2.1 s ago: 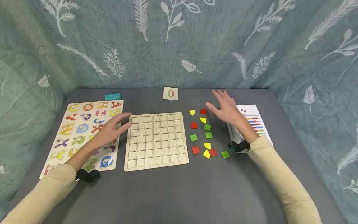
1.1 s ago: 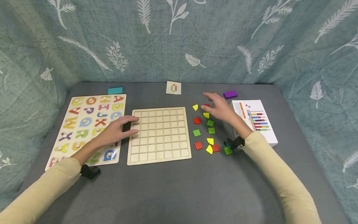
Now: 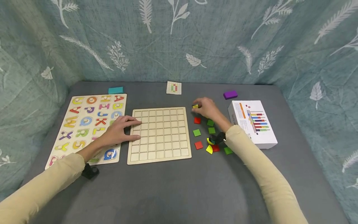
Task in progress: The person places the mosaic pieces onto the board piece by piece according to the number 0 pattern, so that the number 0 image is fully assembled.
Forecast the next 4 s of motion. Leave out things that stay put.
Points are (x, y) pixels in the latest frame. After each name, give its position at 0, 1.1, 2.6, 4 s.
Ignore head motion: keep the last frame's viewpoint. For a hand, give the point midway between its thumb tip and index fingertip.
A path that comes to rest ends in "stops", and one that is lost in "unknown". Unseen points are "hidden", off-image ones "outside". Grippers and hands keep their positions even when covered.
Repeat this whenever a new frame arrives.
yellow quarter-circle tile: (195, 106) (194, 107) (190, 104) (152, 119)
right hand: (185, 107) (186, 107) (181, 106) (146, 121)

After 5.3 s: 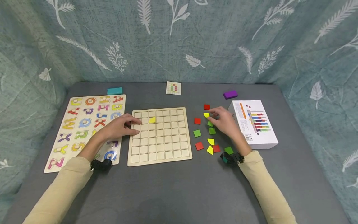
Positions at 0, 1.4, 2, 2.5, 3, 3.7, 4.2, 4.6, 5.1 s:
yellow quarter-circle tile: (206, 115) (205, 115) (200, 112) (177, 117) (166, 118) stops
right hand: (200, 116) (197, 117) (193, 111) (170, 116) (160, 118) (160, 118) (160, 120) (168, 113) (195, 101)

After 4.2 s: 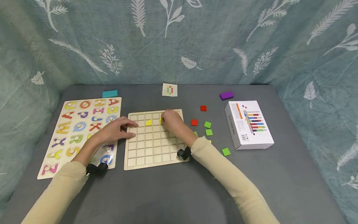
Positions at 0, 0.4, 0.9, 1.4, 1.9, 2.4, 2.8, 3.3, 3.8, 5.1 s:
red square tile: (203, 108) (203, 108) (203, 108) (203, 108) (203, 107) (203, 107) (204, 108) (200, 104) (158, 118) (154, 121)
right hand: (156, 122) (164, 115) (192, 102) (193, 106) (193, 107) (194, 108) (194, 108) (189, 105) (150, 120) (147, 122)

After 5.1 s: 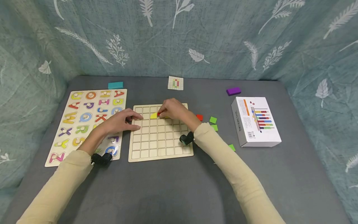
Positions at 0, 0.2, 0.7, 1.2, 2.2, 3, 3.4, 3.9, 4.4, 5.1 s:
right hand: (152, 116) (153, 116) (154, 118) (154, 118) (197, 131) (208, 143) (208, 144) (208, 143) (209, 147) (204, 145)

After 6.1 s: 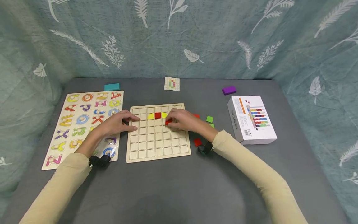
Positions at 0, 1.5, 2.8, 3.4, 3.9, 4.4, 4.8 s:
right hand: (160, 124) (157, 122) (159, 123) (177, 125) (192, 139) (190, 141) (190, 142)

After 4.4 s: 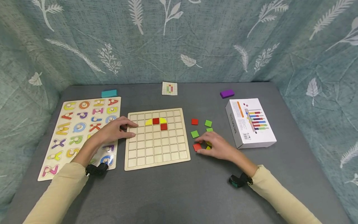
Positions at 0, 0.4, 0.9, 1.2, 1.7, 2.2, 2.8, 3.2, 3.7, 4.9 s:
red square tile: (197, 147) (197, 147) (198, 148) (190, 145) (168, 136) (165, 135) stops
right hand: (189, 146) (189, 147) (189, 147) (182, 144) (162, 136) (158, 135) (157, 134) (156, 134) (156, 135) (160, 133)

